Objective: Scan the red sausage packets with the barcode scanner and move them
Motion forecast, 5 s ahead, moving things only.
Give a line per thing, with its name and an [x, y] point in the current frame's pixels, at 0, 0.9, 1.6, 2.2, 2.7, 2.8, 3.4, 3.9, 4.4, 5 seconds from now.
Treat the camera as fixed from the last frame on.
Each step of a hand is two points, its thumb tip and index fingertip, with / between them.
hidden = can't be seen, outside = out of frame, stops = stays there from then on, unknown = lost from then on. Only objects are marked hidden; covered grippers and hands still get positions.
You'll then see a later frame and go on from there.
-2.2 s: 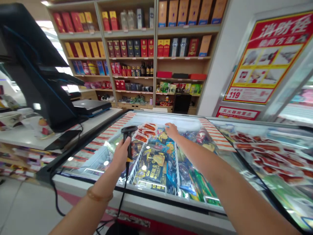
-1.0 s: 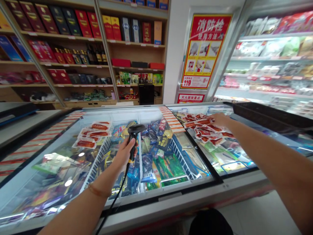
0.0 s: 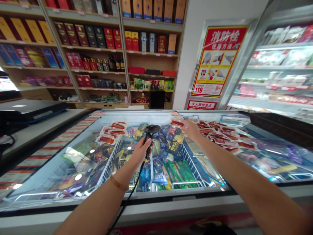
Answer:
black barcode scanner: [151, 134] [152, 136] [152, 134] [153, 132] [152, 132] [149, 132] [64, 137] [106, 131] [152, 130] [150, 132]
red sausage packet: [178, 123] [165, 129] [166, 127] [167, 126] [168, 125] [169, 126] [119, 128] hidden hidden hidden
red sausage packet: hidden hidden hidden hidden hidden hidden hidden hidden [203, 130] [182, 129]
left hand: [153, 138]/[151, 142] [153, 140]/[151, 144] [154, 141]/[152, 144] [154, 140]/[152, 141] [154, 140]/[152, 142] [152, 137]/[149, 141] [71, 137]/[73, 144] [109, 133]/[110, 139] [154, 136]/[153, 139] [152, 138]/[151, 140]
right hand: [181, 127]/[179, 121] [169, 132]/[166, 128] [170, 131]/[167, 127] [170, 130]/[168, 126] [171, 130]/[170, 126] [172, 130]/[170, 126] [123, 131]/[121, 125] [144, 127]/[144, 121] [205, 133]/[205, 127] [189, 128]/[188, 129]

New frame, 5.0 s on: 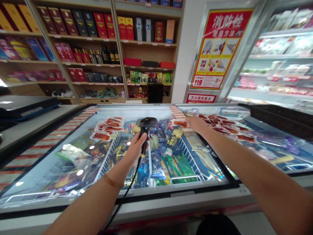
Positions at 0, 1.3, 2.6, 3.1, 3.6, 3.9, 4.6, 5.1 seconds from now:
black barcode scanner: [146, 127] [148, 129] [62, 131] [46, 141] [142, 126] [145, 130] [142, 130] [144, 131]
red sausage packet: [180, 123] [168, 123] [130, 119] hidden hidden hidden hidden hidden
red sausage packet: hidden hidden hidden hidden hidden [229, 126] [161, 128] [163, 131]
left hand: [148, 133]/[147, 136] [149, 136]/[148, 138] [70, 132]/[74, 138] [52, 144]/[60, 150] [145, 131]/[144, 136] [148, 135]/[146, 138] stops
right hand: [188, 122]/[187, 123] [170, 126]/[171, 121] [132, 121]/[133, 116] [124, 122]/[124, 116] [193, 123]/[191, 120] [223, 126]/[223, 125] [160, 128]/[160, 129] [163, 133]/[166, 129]

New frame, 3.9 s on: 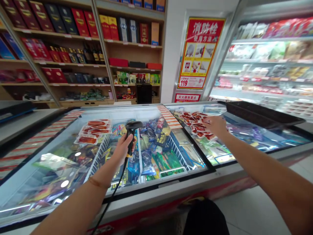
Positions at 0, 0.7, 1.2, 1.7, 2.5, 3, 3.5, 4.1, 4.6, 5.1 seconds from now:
black barcode scanner: [132, 130] [129, 131] [132, 131] [135, 131] [131, 129] [33, 145] outside [94, 136] [128, 130] [128, 129]
red sausage packet: [207, 121] [149, 128] [151, 130] [155, 120] [156, 120] [117, 127] [78, 139] [69, 147] stops
red sausage packet: hidden hidden hidden hidden hidden hidden hidden hidden [200, 130] [162, 123]
left hand: [135, 134]/[134, 138] [132, 134]/[132, 138] [134, 136]/[133, 138] [135, 139]/[135, 142] [134, 136]/[133, 140] [39, 146]/[47, 152] outside [98, 138]/[100, 143] [131, 132]/[130, 136] [131, 134]/[130, 137]
right hand: [203, 122]/[204, 121] [148, 128]/[148, 129] [152, 133]/[154, 129] [156, 123]/[156, 119] [158, 124]/[157, 120] [120, 129]/[117, 123] [84, 138]/[84, 135] [151, 132]/[149, 126] [199, 132]/[199, 127] [164, 119]/[163, 120]

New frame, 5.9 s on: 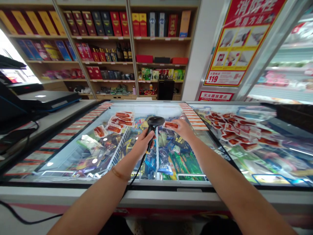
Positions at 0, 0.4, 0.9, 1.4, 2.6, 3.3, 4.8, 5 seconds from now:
black barcode scanner: [154, 126] [158, 127] [158, 127] [138, 121] [133, 124] [151, 124] [158, 128] [158, 127]
red sausage packet: [171, 125] [177, 118] [176, 118] [172, 121] [109, 125] stops
red sausage packet: hidden hidden hidden hidden hidden [233, 126] [175, 120] [175, 120]
left hand: [155, 131]/[153, 134] [157, 134]/[156, 137] [157, 135]/[157, 137] [142, 124]/[141, 129] [136, 125]/[135, 130] [154, 128]/[152, 131] [159, 134]/[157, 136] [159, 134]/[157, 136]
right hand: [172, 127]/[171, 122] [179, 121]/[178, 116] [178, 121]/[176, 116] [174, 123]/[171, 118] [173, 124]/[172, 120] [228, 124]/[227, 124] [177, 124]/[176, 119] [177, 124]/[175, 119]

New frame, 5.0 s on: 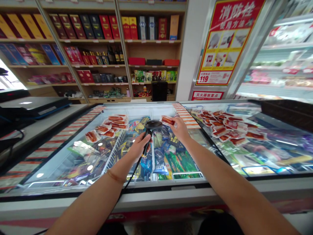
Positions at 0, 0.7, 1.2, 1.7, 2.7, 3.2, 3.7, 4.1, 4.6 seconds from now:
black barcode scanner: [151, 129] [88, 127] [38, 147] [140, 125] [149, 127] [152, 127] [156, 130] [156, 129] [127, 124]
red sausage packet: [168, 121] [134, 119] [111, 123] [106, 124] stops
red sausage packet: hidden hidden hidden hidden [191, 120] [169, 130] [172, 123] [172, 122] [162, 119]
left hand: [152, 135]/[151, 138] [95, 127]/[97, 133] [46, 145]/[51, 152] [142, 128]/[142, 133] [152, 131]/[151, 135] [154, 133]/[152, 136] [157, 137]/[155, 140] [157, 137]/[155, 139] [131, 125]/[131, 130]
right hand: [170, 124]/[169, 119] [136, 122]/[134, 118] [110, 126]/[111, 122] [177, 124]/[174, 122] [194, 118]/[192, 118] [170, 132]/[172, 127] [174, 126]/[174, 120] [174, 126]/[174, 121] [162, 121]/[164, 117]

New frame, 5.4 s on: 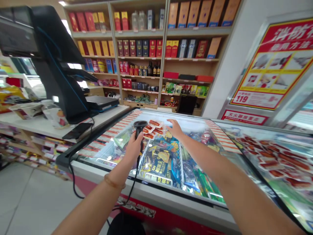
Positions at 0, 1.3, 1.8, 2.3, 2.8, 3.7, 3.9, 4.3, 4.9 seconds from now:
black barcode scanner: [140, 129] [195, 137] [194, 138] [195, 138] [197, 139] [150, 126] [130, 129] [141, 129] [186, 135]
red sausage packet: hidden [231, 137] [206, 143] [207, 139] [211, 135] [175, 122] [158, 118] hidden hidden
left hand: [144, 132]/[143, 136] [199, 143]/[193, 144] [198, 143]/[193, 145] [198, 145]/[193, 146] [200, 146]/[194, 147] [155, 128]/[153, 133] [133, 132]/[133, 138] [145, 132]/[144, 137] [190, 135]/[186, 140]
right hand: [167, 127]/[166, 121] [231, 139]/[227, 138] [215, 138]/[215, 136] [209, 143]/[208, 138] [214, 138]/[213, 134] [176, 124]/[177, 121] [160, 118]/[161, 117] [164, 122]/[165, 121] [248, 144]/[243, 142]

